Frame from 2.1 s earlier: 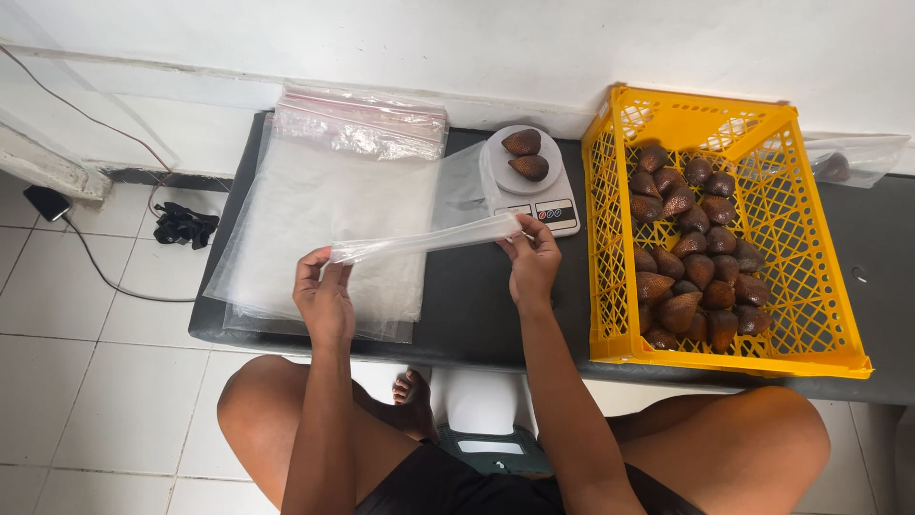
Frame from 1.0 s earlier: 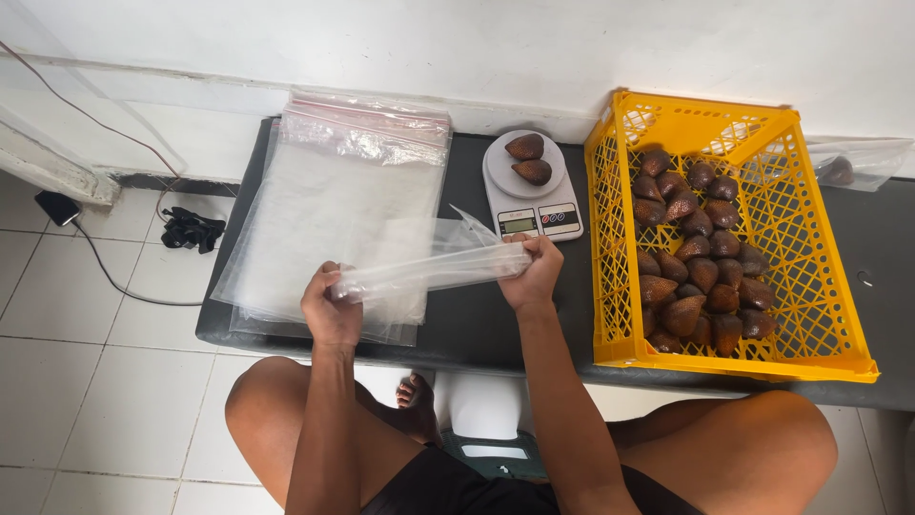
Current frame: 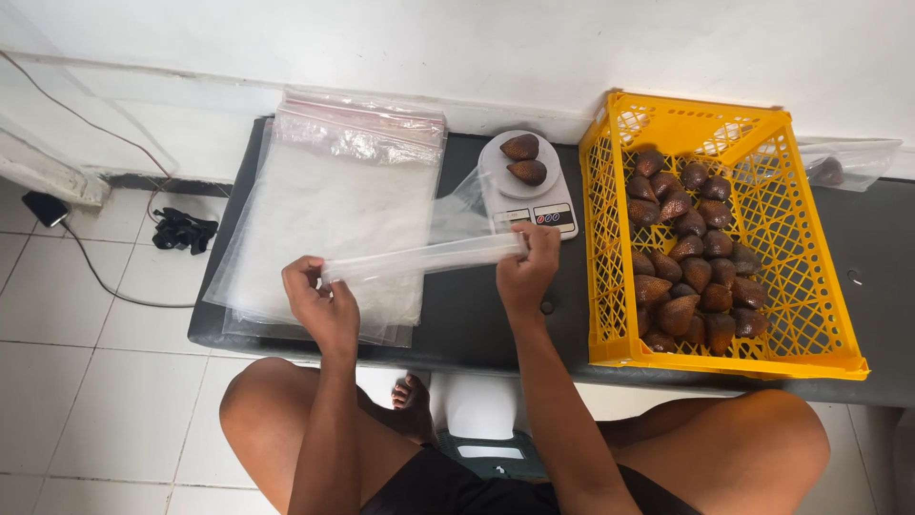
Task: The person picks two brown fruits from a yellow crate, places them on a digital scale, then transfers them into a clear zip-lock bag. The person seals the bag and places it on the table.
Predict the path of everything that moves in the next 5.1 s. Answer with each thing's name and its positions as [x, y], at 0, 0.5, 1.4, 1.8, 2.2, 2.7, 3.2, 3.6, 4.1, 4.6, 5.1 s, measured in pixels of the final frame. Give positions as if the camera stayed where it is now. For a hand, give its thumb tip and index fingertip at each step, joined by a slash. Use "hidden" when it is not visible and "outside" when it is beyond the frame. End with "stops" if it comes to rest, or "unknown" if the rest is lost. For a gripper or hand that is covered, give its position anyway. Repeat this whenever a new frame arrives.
clear zip-lock bag: [429, 249] [425, 241] [432, 265] [436, 274] [447, 258] [458, 252] [460, 239] [471, 248] [473, 276] [472, 270] [468, 266]
left hand: [328, 279]/[320, 267] [332, 270]/[322, 263] [359, 282]/[354, 285] [346, 277]/[338, 289] [367, 281]/[361, 270] [350, 277]/[354, 282] [371, 267]/[360, 260] [376, 274]/[372, 261] [397, 271]/[392, 284] [395, 280]/[386, 270] [374, 268]/[373, 262]
right hand: [523, 245]/[514, 228] [507, 245]/[510, 226] [507, 250]/[499, 238] [527, 247]/[529, 256] [538, 260]/[532, 243] [552, 245]/[563, 254] [544, 255]/[553, 240] [560, 251]/[568, 238] [552, 271]/[555, 279] [557, 278]/[560, 262] [565, 269]/[557, 256]

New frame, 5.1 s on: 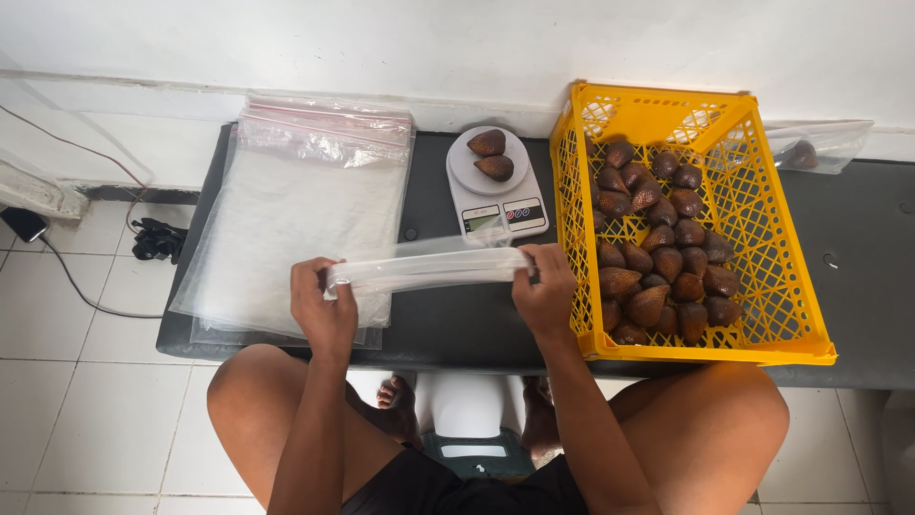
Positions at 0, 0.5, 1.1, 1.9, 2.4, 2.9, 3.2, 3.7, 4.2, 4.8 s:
clear zip-lock bag: [429, 265] [429, 257] [430, 249] [442, 264] [435, 286] [426, 264] [424, 264] [410, 269] [421, 268] [428, 273]
left hand: [334, 271]/[332, 266] [334, 270]/[322, 268] [330, 259]/[319, 272] [349, 281]/[344, 267] [346, 276]/[345, 285] [336, 276]/[332, 255] [335, 278]/[333, 257] [321, 271]/[314, 260] [329, 265]/[320, 272] [416, 286]/[412, 239]
right hand: [529, 264]/[519, 251] [529, 250]/[528, 261] [510, 254]/[523, 238] [532, 253]/[533, 243] [527, 252]/[529, 271] [506, 273]/[507, 255] [516, 260]/[515, 250] [511, 266]/[506, 268] [519, 258]/[512, 256] [497, 277]/[497, 264]

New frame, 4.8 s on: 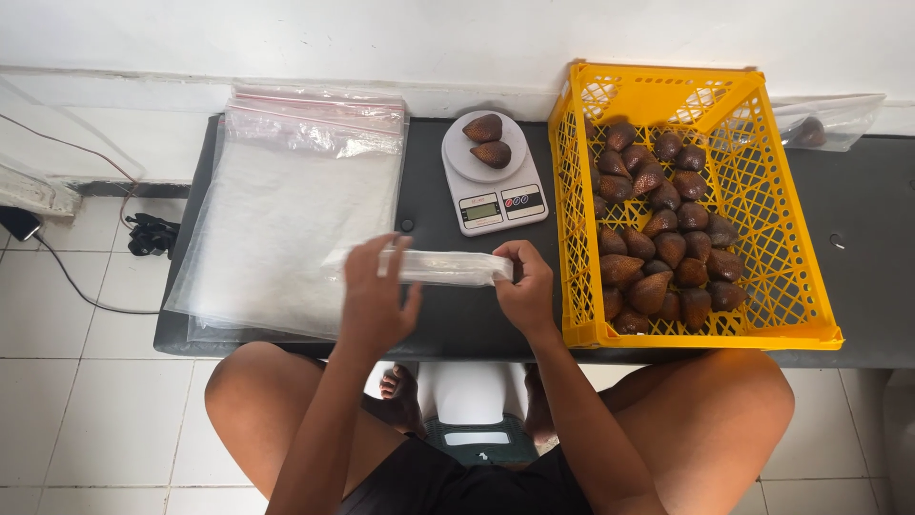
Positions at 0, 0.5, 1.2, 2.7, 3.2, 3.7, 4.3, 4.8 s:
clear zip-lock bag: [426, 267] [432, 286] [468, 270] [448, 294] [463, 279] [465, 280] [469, 276] [469, 253]
left hand: [414, 281]/[408, 234] [476, 287]/[490, 249] [460, 256]/[464, 238] [403, 318]/[407, 299] [425, 301]/[436, 278] [409, 261]/[412, 256] [415, 273]/[415, 272] [403, 250]/[409, 241]
right hand: [497, 270]/[497, 257] [502, 270]/[502, 254] [536, 248]/[533, 236] [476, 292]/[467, 279] [477, 299]/[482, 262] [527, 191]/[529, 168] [494, 179]/[494, 152] [492, 182]/[492, 159]

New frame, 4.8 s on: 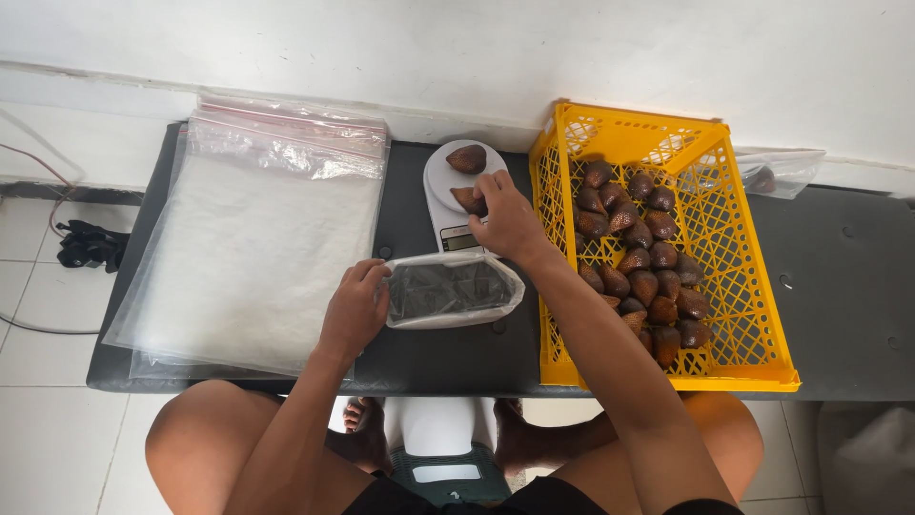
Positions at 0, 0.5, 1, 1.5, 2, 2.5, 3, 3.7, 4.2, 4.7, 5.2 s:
clear zip-lock bag: [450, 290] [445, 296] [448, 288] [452, 292] [450, 291] [450, 291] [443, 293] [450, 299] [439, 283] [432, 280] [415, 279]
brown teardrop-shaped fruit: [470, 200] [416, 281] [417, 292] [417, 292] [417, 292] [417, 292] [417, 292] [418, 296] [414, 295] [399, 288] [386, 288]
brown teardrop-shaped fruit: [467, 159] [467, 159] [467, 159] [467, 159] [464, 161] [474, 192] [462, 293] [468, 299] [462, 285] [449, 285] [435, 280]
left hand: [382, 286]/[388, 276] [380, 282]/[389, 268] [380, 280]/[386, 265] [381, 280]/[388, 266] [376, 275]/[383, 262] [378, 276]/[383, 263] [390, 286]/[374, 260] [391, 296]/[381, 301] [362, 285]/[366, 279] [353, 282]/[347, 267] [349, 292]/[330, 283]
right hand: [476, 219]/[478, 196] [433, 286]/[424, 274] [442, 236]/[437, 233] [485, 198]/[486, 150] [470, 197]/[462, 154] [476, 206]/[470, 182] [472, 308]/[453, 280] [498, 275]/[506, 258] [479, 258]/[499, 254] [479, 250]/[483, 254] [487, 271]/[477, 237]

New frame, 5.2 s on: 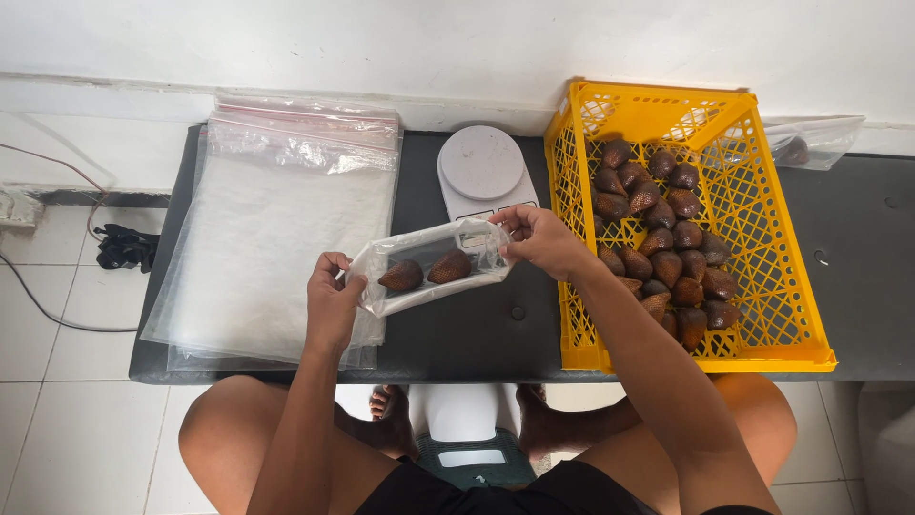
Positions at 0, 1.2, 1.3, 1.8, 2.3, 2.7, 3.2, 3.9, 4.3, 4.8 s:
clear zip-lock bag: [430, 266] [434, 245] [434, 241] [437, 256] [437, 250] [435, 247] [430, 239] [440, 261] stops
brown teardrop-shaped fruit: [402, 276] [409, 260] [407, 256] [416, 279] [408, 277] [408, 278] [408, 263] [421, 291] [417, 283] [413, 275]
left hand: [366, 281]/[347, 273] [322, 265]/[339, 259] [323, 270]/[337, 259] [354, 274]/[355, 270] [342, 286]/[346, 274] [338, 275]/[337, 269] [313, 279]/[324, 275] [348, 289]/[352, 278] [349, 286]/[348, 279] [338, 288]/[343, 273]
right hand: [502, 256]/[491, 222] [509, 207]/[514, 220] [522, 202]/[516, 211] [512, 220]/[511, 212] [537, 217]/[525, 208] [528, 214]/[521, 210] [536, 196]/[515, 209] [540, 220]/[534, 208] [531, 221]/[521, 215] [541, 205]/[530, 202]

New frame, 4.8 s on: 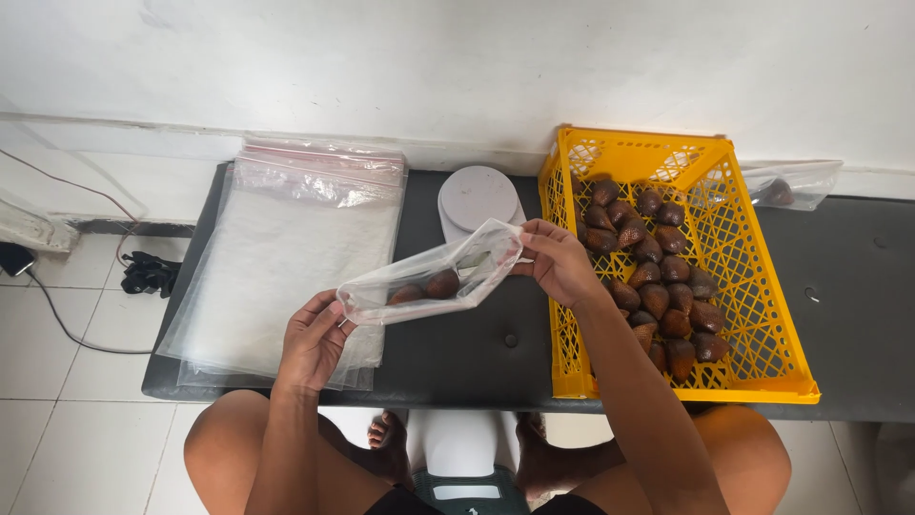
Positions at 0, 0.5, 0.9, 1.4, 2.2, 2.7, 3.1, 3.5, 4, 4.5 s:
clear zip-lock bag: [430, 279] [438, 297] [430, 285] [429, 279] [446, 275] [455, 265] [452, 275] [447, 288] [458, 264] [451, 270]
brown teardrop-shaped fruit: [406, 298] [409, 332] [408, 315] [406, 305] [413, 310] [420, 309] [413, 309] [420, 336] [409, 311] [399, 324]
brown teardrop-shaped fruit: [442, 285] [450, 313] [447, 298] [443, 295] [452, 297] [458, 298] [451, 298] [460, 319] [450, 301] [441, 313]
left hand: [337, 308]/[342, 295] [342, 321]/[337, 315] [335, 303]/[333, 297] [324, 289]/[331, 287] [340, 294]/[338, 286] [331, 283]/[342, 274] [361, 281]/[366, 269] [337, 294]/[345, 278] [335, 280]/[345, 268] [354, 270]/[354, 268]
right hand: [525, 236]/[516, 233] [533, 250]/[528, 243] [521, 248]/[517, 245] [538, 245]/[518, 238] [553, 235]/[547, 224] [577, 223]/[554, 221] [547, 238]/[539, 230] [563, 234]/[557, 226] [580, 223]/[551, 219] [544, 234]/[543, 224]

